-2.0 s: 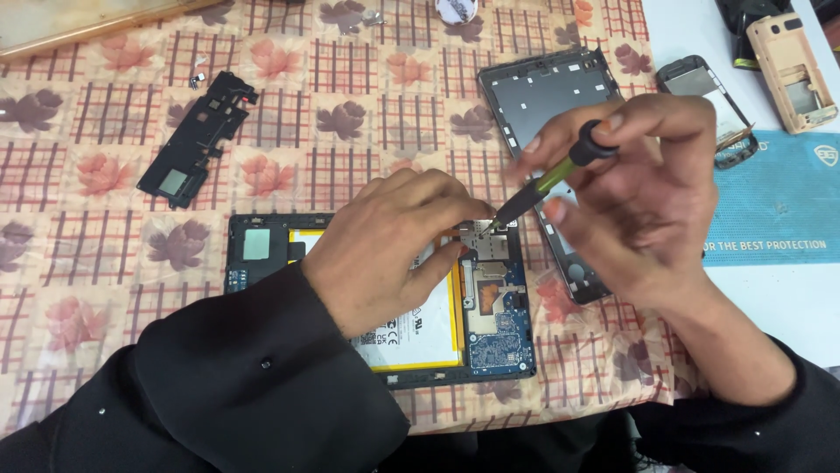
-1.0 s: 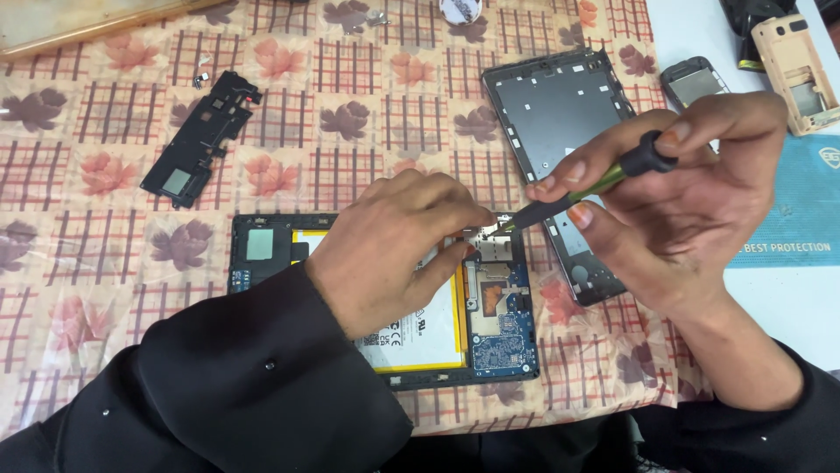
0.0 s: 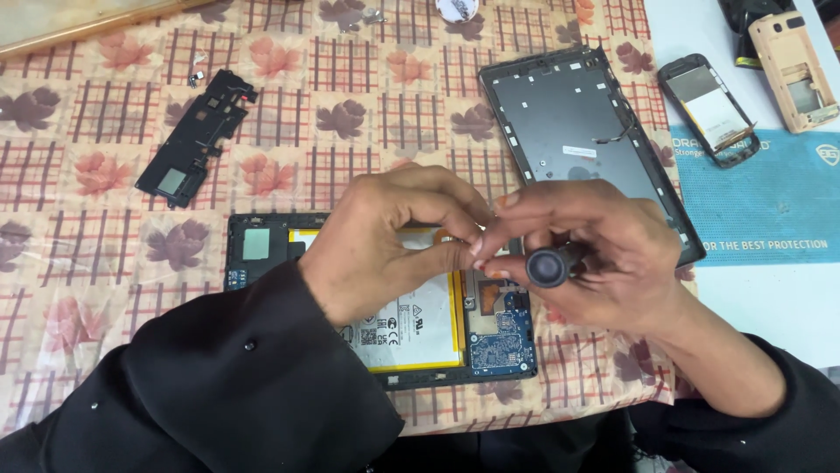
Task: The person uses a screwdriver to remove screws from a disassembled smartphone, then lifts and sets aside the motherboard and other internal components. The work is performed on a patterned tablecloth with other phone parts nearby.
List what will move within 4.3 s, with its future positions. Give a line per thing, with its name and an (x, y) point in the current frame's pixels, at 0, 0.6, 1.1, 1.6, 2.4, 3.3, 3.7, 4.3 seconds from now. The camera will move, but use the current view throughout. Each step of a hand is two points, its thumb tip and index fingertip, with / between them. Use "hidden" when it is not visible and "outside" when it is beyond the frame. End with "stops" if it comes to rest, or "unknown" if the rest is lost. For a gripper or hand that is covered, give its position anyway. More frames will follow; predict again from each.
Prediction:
black and green screwdriver: (556, 264) (538, 284) (569, 179) (590, 113) (575, 190) (584, 194) stops
left hand: (470, 261)/(476, 248) (469, 287)/(468, 270) (485, 301)/(503, 227) (456, 241)/(481, 212) (453, 240)/(472, 218) (450, 238)/(474, 218) stops
right hand: (514, 254)/(515, 197) (502, 273)/(510, 233) (567, 175)/(553, 123) (603, 155)/(624, 60) (549, 222)/(601, 126) (545, 230)/(635, 139) (544, 229)/(647, 141) (544, 234)/(651, 149)

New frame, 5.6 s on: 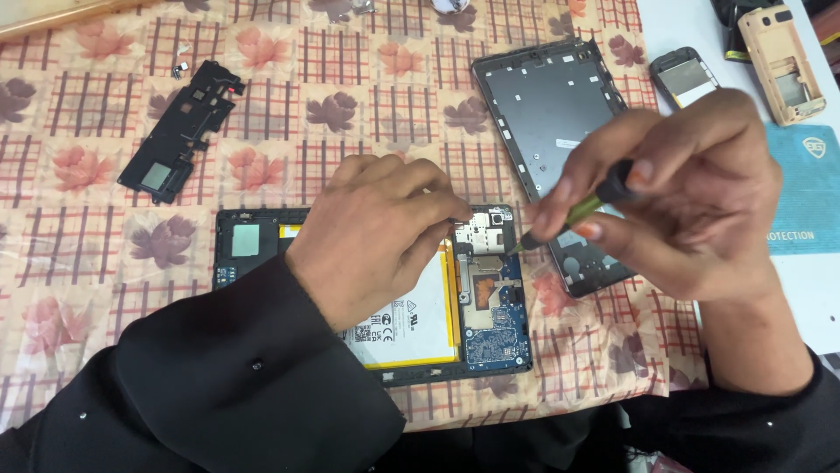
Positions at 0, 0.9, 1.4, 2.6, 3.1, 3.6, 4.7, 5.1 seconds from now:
black and green screwdriver: (581, 210) (580, 248) (571, 217) (543, 230) (521, 242) (521, 243) (619, 124) (613, 167)
left hand: (441, 235)/(461, 220) (467, 282)/(491, 257) (467, 287)/(491, 252) (446, 250)/(468, 218) (439, 240)/(461, 208) (444, 237)/(460, 207) (447, 232)/(455, 210) (444, 234)/(455, 216)
right hand: (589, 225)/(637, 172) (586, 265)/(610, 229) (582, 232)/(621, 191) (521, 261)/(502, 197) (518, 267)/(503, 224) (517, 264)/(514, 231) (617, 150)/(638, 77) (626, 146)/(715, 77)

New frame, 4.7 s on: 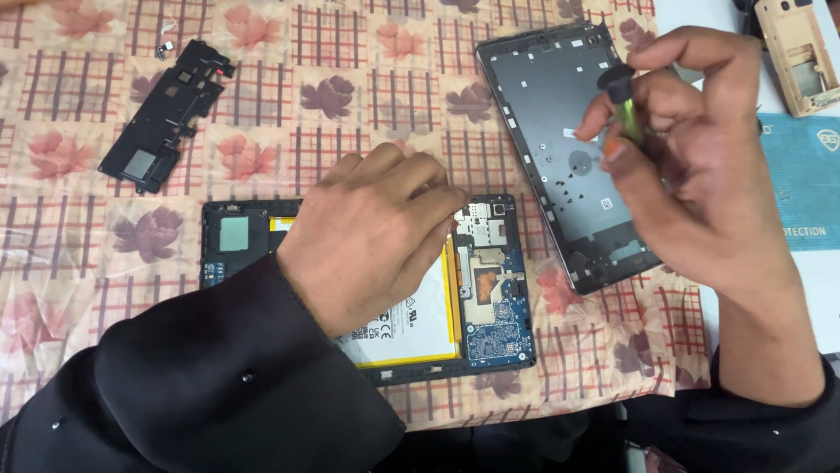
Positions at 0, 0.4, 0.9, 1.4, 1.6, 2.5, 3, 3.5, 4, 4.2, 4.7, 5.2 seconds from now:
black and green screwdriver: (629, 116) (624, 161) (563, 203) (564, 206) (561, 210) (529, 221) (552, 208) (539, 216) (547, 212) (553, 215) (565, 193) (580, 185)
left hand: (447, 227)/(455, 204) (444, 229)/(456, 210) (442, 233)/(459, 220) (442, 232)/(454, 221) (443, 233)/(454, 222) (439, 236)/(449, 222) (451, 234)/(457, 222) (452, 293)/(454, 241) (456, 294)/(453, 240) (453, 293)/(456, 239) (439, 237)/(457, 235) (446, 251)/(455, 245)
right hand: (626, 143)/(652, 66) (638, 139)/(738, 65) (579, 207)/(641, 161) (572, 214)/(636, 169) (568, 213)/(641, 168) (517, 251)/(585, 182) (545, 220)/(629, 152) (531, 238)/(607, 168) (534, 238)/(608, 165) (535, 237)/(625, 160) (557, 205)/(627, 146) (568, 197)/(651, 133)

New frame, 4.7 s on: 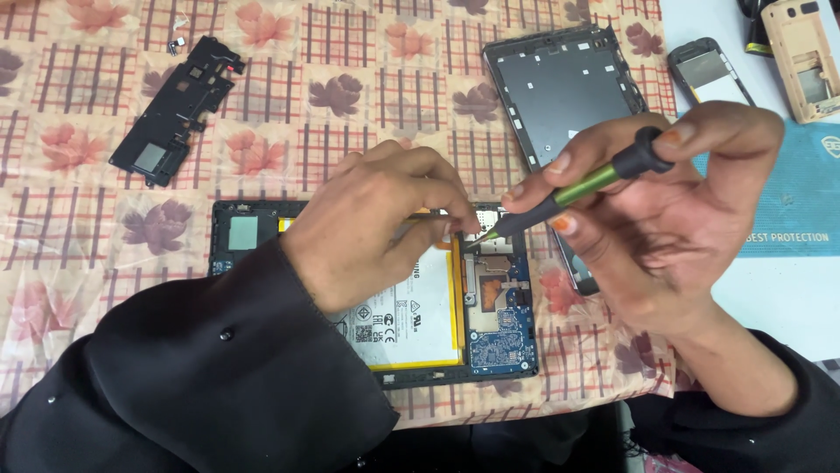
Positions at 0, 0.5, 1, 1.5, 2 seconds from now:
black and green screwdriver: (574, 192) (588, 183) (583, 210) (562, 241) (608, 176)
left hand: (446, 234)/(463, 232) (452, 248)/(461, 243) (458, 245)/(461, 234) (461, 244)/(466, 232) (472, 246)/(480, 209)
right hand: (564, 204)/(637, 145) (575, 196)/(661, 132) (550, 209)/(634, 98) (488, 234)/(506, 173) (578, 150)/(600, 82)

